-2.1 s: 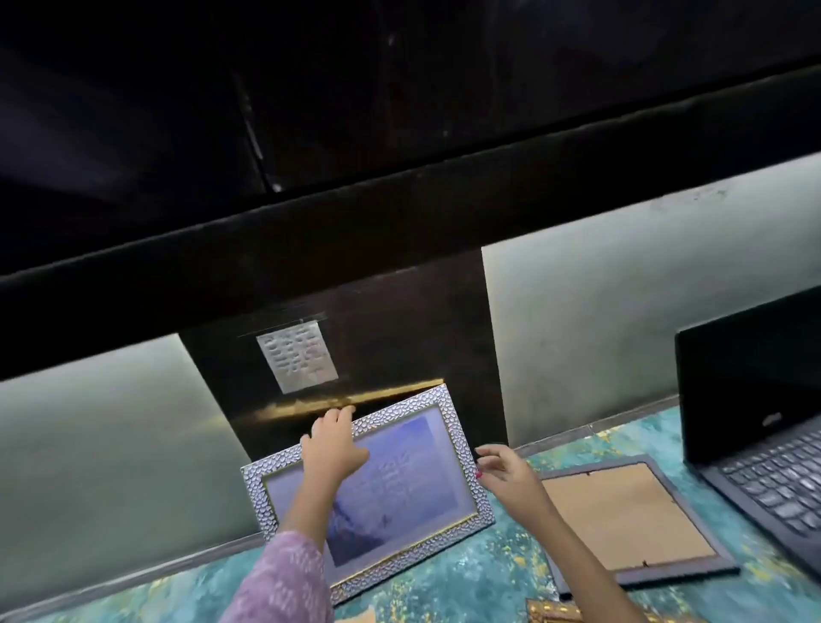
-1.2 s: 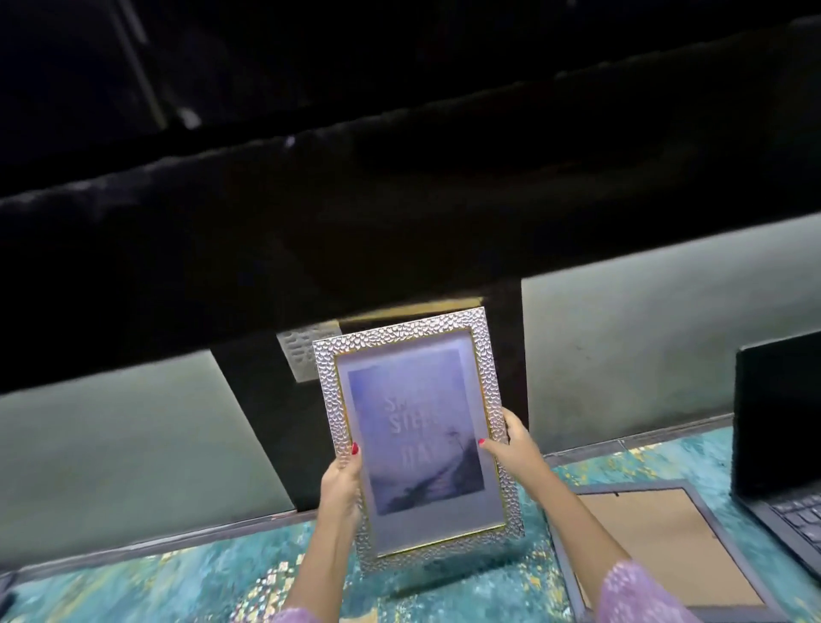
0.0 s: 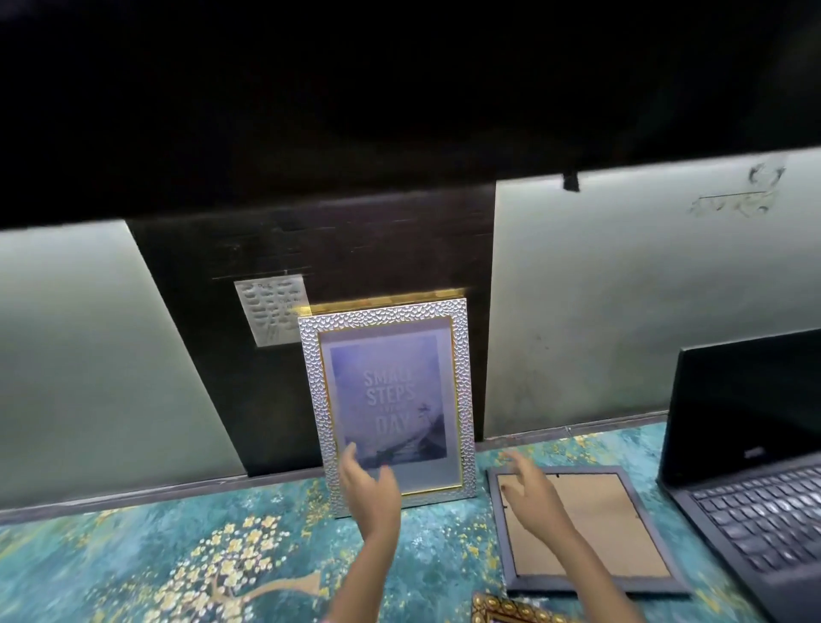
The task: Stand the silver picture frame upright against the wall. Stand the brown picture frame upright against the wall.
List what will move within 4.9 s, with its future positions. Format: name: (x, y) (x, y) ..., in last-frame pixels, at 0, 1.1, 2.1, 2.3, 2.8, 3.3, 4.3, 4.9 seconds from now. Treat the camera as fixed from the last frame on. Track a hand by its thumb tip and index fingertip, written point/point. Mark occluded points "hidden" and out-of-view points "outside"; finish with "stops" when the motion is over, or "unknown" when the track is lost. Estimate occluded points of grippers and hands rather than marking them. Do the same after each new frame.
brown "Success is a journey" picture frame: (584, 527) (599, 499) (565, 436) (560, 434) (531, 401) (551, 373) (562, 420) (556, 401)
left hand: (382, 471)/(353, 448) (553, 488)/(557, 507) (542, 455)/(516, 439) (522, 436)/(513, 447) (509, 433)/(507, 441) (536, 432)/(538, 437) (518, 409)/(526, 409) (526, 407)/(484, 390)
right hand: (505, 489)/(501, 452) (652, 590)/(621, 509) (611, 438)/(606, 419) (607, 425)/(601, 398) (615, 425)/(656, 380) (642, 382)/(632, 353) (605, 429)/(603, 410) (594, 404)/(607, 371)

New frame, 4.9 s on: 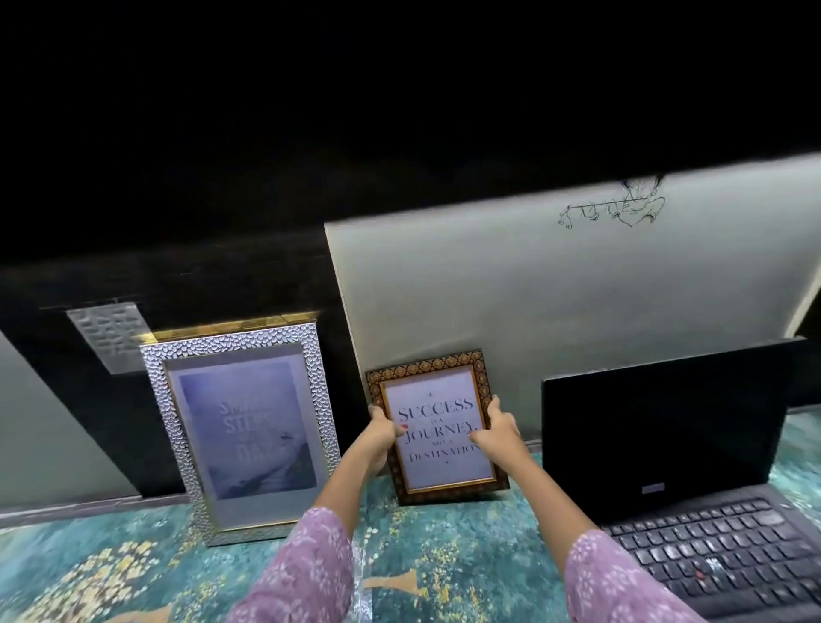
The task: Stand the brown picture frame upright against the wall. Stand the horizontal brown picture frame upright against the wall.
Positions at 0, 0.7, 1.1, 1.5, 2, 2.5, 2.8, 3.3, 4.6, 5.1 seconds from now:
left hand: (400, 435)/(367, 413) (408, 444)/(363, 421) (412, 441)/(368, 417) (411, 446)/(372, 420) (419, 540)/(403, 502) outside outside (275, 599)/outside outside (301, 578)/outside
right hand: (471, 433)/(496, 394) (462, 466)/(486, 411) (463, 458)/(485, 406) (466, 462)/(488, 410) (480, 560)/(480, 513) outside outside outside outside outside

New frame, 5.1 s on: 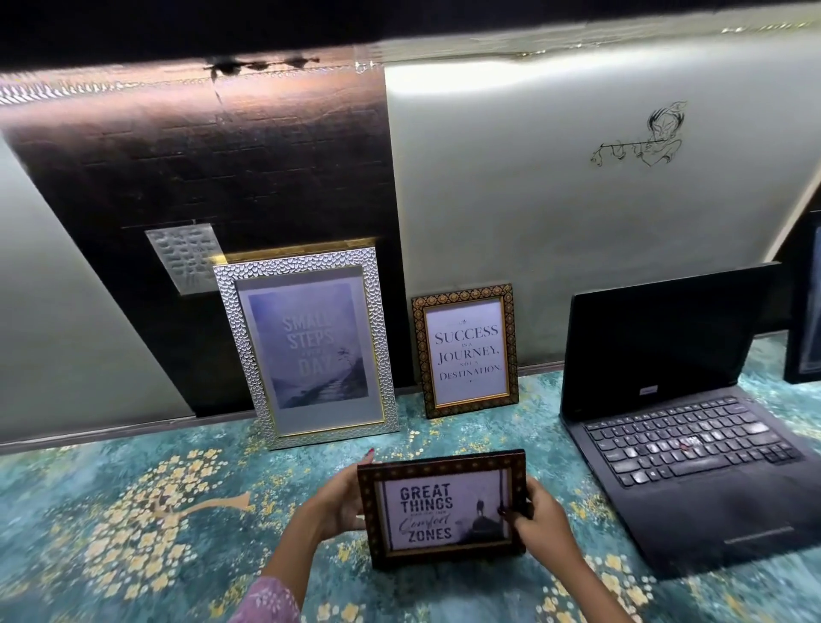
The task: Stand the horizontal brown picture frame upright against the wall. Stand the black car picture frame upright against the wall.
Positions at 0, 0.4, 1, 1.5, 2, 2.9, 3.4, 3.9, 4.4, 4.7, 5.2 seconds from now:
black car picture frame: (807, 308) (807, 308) (807, 308) (807, 308) (807, 308) (807, 308) (807, 308) outside outside outside outside
left hand: (377, 452)/(399, 483) (365, 514)/(388, 514) (364, 519)/(373, 516) (556, 611)/(551, 553) outside outside outside outside/(804, 270) outside outside/(806, 274) (806, 283)/(776, 293)
right hand: (502, 513)/(499, 487) (505, 522)/(505, 485) (505, 519)/(511, 484) (653, 580)/(667, 542) outside outside outside outside outside outside outside

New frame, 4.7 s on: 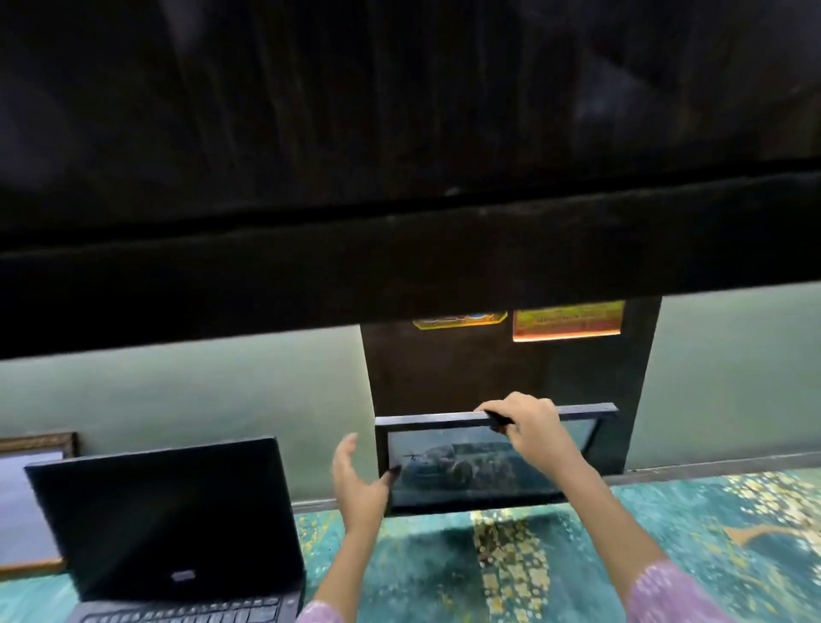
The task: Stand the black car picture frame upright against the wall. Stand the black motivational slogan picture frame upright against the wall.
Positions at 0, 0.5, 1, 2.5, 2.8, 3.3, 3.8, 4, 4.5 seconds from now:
black car picture frame: (488, 462) (470, 496) (461, 479) (442, 465) stops
dark "Stay focused" slogan picture frame: hidden hidden hidden outside outside outside outside outside (481, 620)
left hand: (398, 466)/(363, 442) (380, 450)/(378, 454) (386, 432)/(349, 424) outside (452, 605)/(456, 617) (441, 612)/outside outside outside (420, 570)/(456, 610)
right hand: (505, 420)/(481, 410) (528, 464)/(582, 424) (518, 493)/(556, 436) outside outside outside/(550, 604) outside/(549, 611) (536, 621)/(537, 600) outside/(536, 608)

